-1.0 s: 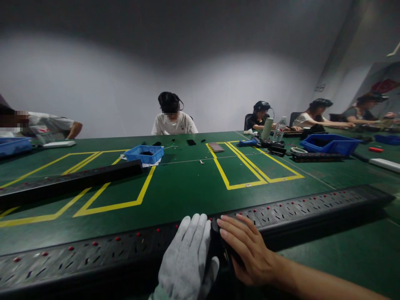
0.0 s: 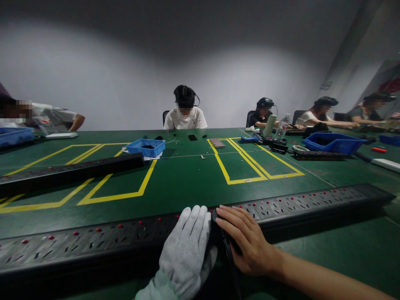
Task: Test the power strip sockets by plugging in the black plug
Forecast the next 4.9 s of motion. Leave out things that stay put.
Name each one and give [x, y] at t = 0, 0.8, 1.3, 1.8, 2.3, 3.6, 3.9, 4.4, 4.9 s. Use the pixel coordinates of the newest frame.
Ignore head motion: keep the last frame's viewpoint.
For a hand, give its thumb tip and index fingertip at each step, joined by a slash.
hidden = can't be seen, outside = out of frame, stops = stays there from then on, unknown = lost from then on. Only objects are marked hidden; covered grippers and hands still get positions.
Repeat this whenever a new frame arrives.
left hand: [210, 240]/[212, 216] [211, 241]/[211, 216] [209, 242]/[212, 217] [209, 241]/[211, 216] [217, 248]/[211, 217] [213, 239]/[210, 216] stops
right hand: [235, 236]/[218, 222] [235, 236]/[216, 221] [231, 237]/[217, 221] [227, 246]/[216, 222] [217, 271]/[216, 221] [216, 259]/[220, 245] [216, 260]/[220, 246] [217, 259]/[217, 247] [216, 258]/[220, 251]

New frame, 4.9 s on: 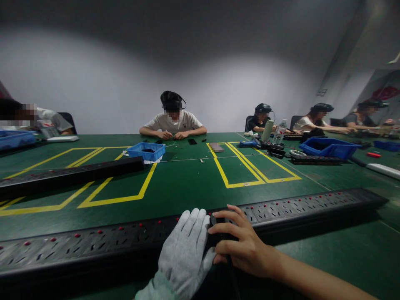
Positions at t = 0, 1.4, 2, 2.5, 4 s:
black plug with cord: [213, 223] [213, 223] [213, 223] [213, 222] [237, 187]
left hand: [211, 242]/[209, 219] [206, 242]/[208, 220] [205, 241]/[208, 220] [203, 240]/[208, 220] [190, 241]/[188, 217]
right hand: [214, 259]/[218, 252] [218, 250]/[214, 249] [219, 249]/[214, 248] [220, 247]/[213, 248] [239, 197]/[236, 181]

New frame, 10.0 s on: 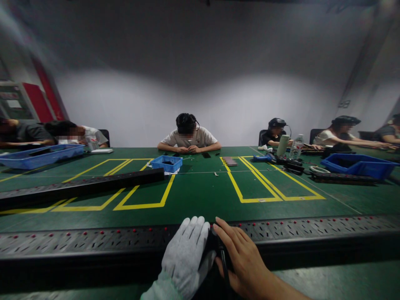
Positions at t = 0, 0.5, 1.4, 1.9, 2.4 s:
right hand: [226, 254]/[213, 227] [227, 250]/[213, 226] [225, 245]/[212, 227] [225, 245]/[212, 226] [227, 248]/[212, 227]

